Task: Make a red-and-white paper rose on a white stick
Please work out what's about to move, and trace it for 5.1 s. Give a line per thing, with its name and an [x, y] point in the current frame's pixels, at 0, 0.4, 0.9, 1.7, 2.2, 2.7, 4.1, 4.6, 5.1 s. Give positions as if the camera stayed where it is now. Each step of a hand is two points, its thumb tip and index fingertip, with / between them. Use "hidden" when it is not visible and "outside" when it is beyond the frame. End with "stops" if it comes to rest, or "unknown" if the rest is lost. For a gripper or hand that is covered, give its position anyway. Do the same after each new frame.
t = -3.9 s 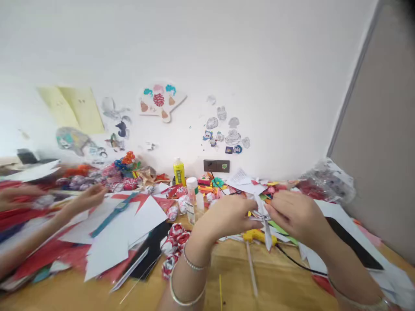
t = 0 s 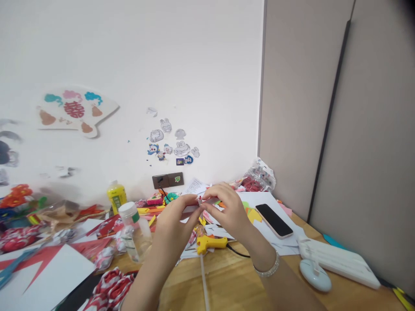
red-and-white folded paper flower: [201, 202] [201, 205] [203, 216] [199, 214] [199, 213] [199, 213] [198, 212] [195, 209] [201, 202]
left hand: [201, 206]/[199, 202] [198, 209]/[200, 205] [201, 208]/[198, 213] [197, 209]/[197, 212] [197, 211]/[199, 214] [195, 213]/[198, 216] [200, 207]/[197, 210] [195, 201]/[190, 205] [198, 200]/[191, 200]
right hand: [202, 202]/[203, 202] [201, 206]/[205, 210] [204, 209]/[208, 209] [202, 210]/[200, 208] [204, 210]/[201, 211] [206, 209]/[200, 210] [202, 211]/[197, 215] [199, 208]/[196, 215] [207, 197]/[207, 188]

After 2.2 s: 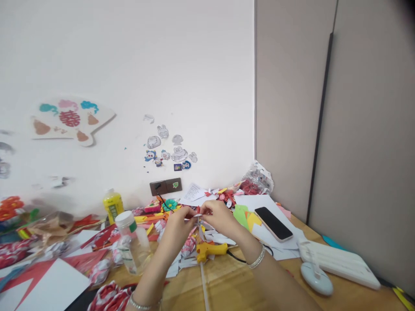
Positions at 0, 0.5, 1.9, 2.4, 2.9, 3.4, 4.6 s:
red-and-white folded paper flower: [198, 219] [198, 220] [197, 219] [194, 216] [200, 208] [201, 204] [197, 215]
left hand: [196, 217]/[198, 220] [194, 219]/[198, 222] [199, 213]/[196, 216] [194, 207]/[189, 211] [197, 207]/[190, 207] [197, 204]/[195, 202] [195, 213]/[193, 213]
right hand: [204, 216]/[200, 218] [205, 215]/[199, 216] [201, 217]/[196, 222] [198, 214]/[195, 221] [206, 202]/[206, 193] [207, 198]/[207, 191] [198, 211]/[200, 214]

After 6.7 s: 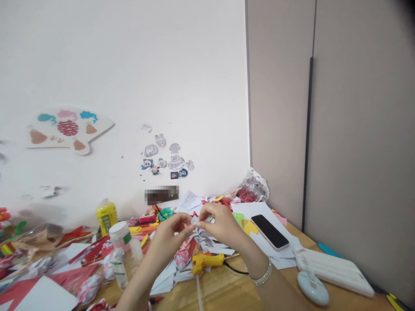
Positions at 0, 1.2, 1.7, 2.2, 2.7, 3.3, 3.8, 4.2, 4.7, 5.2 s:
red-and-white folded paper flower: [196, 225] [196, 227] [194, 228] [189, 229] [186, 230] [187, 232] [190, 233] [189, 236] [189, 235] [191, 213]
left hand: [194, 224]/[192, 225] [196, 226]/[195, 232] [192, 223]/[193, 229] [188, 218]/[189, 229] [187, 218]/[184, 229] [188, 223]/[187, 233] [194, 232]/[192, 216] [187, 224]/[190, 225] [189, 218]/[182, 228] [183, 208]/[182, 211]
right hand: [198, 225]/[201, 223] [198, 221]/[194, 223] [200, 221]/[195, 225] [195, 227]/[189, 231] [191, 229]/[181, 237] [189, 233]/[182, 239] [195, 225]/[185, 228] [195, 228]/[184, 237] [194, 230]/[182, 240] [199, 215]/[196, 209]

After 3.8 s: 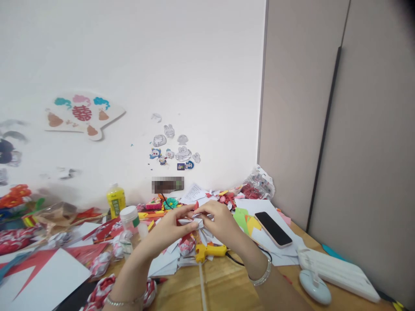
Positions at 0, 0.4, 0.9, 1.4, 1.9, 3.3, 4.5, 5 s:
red-and-white folded paper flower: [196, 222] [196, 225] [195, 224] [198, 203] [201, 212] [200, 211] [200, 225] [199, 228]
left hand: [201, 221]/[198, 206] [194, 213]/[196, 214] [196, 208]/[188, 217] [192, 197]/[190, 200] [200, 213]/[199, 201] [199, 209]/[194, 203] [200, 218]/[192, 220] [199, 223]/[195, 227]
right hand: [201, 215]/[191, 217] [201, 218]/[190, 225] [200, 220]/[189, 228] [206, 206]/[203, 200] [204, 211]/[199, 200] [203, 207]/[202, 204] [202, 219]/[204, 219] [203, 225]/[200, 224]

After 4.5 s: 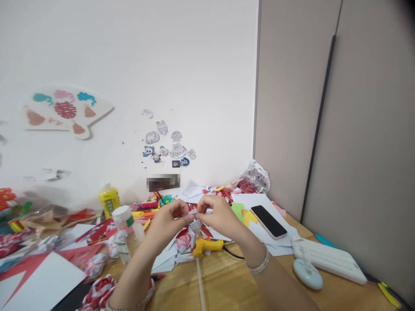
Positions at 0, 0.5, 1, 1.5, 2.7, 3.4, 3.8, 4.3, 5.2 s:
red-and-white folded paper flower: [195, 222] [194, 225] [193, 229] [190, 228] [186, 230] [186, 228] [186, 230] [188, 226] [188, 216]
left hand: [195, 216]/[187, 217] [194, 220]/[190, 224] [193, 222]/[192, 220] [191, 217]/[189, 218] [187, 212]/[182, 213] [184, 210]/[188, 215] [181, 209]/[185, 214] [184, 206]/[186, 209] [184, 199]/[182, 203]
right hand: [197, 216]/[199, 216] [199, 222]/[196, 221] [196, 225]/[190, 228] [194, 226]/[190, 224] [194, 222]/[185, 229] [187, 224]/[192, 235] [185, 231]/[184, 230] [184, 240]/[184, 222] [189, 231]/[188, 205]

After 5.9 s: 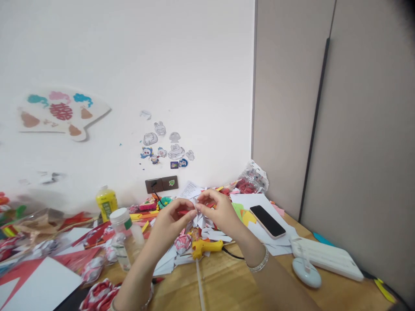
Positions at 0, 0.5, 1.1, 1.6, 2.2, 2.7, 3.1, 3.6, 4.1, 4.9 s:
red-and-white folded paper flower: [197, 213] [196, 209] [196, 208] [198, 209] [201, 222] [202, 228] [199, 228] [199, 230] stops
left hand: [195, 209]/[193, 209] [197, 207]/[193, 205] [193, 208]/[196, 207] [195, 208]/[197, 205] [201, 218]/[194, 219] [201, 218]/[194, 221] [199, 222]/[195, 222] [197, 221]/[194, 225] [195, 219]/[192, 222] [197, 219]/[195, 225]
right hand: [197, 205]/[198, 202] [197, 206]/[198, 205] [198, 202]/[201, 206] [200, 206]/[202, 208] [201, 214]/[203, 216] [199, 224]/[203, 216] [198, 223]/[199, 216] [199, 222]/[196, 220] [195, 225]/[192, 225] [209, 221]/[194, 232]

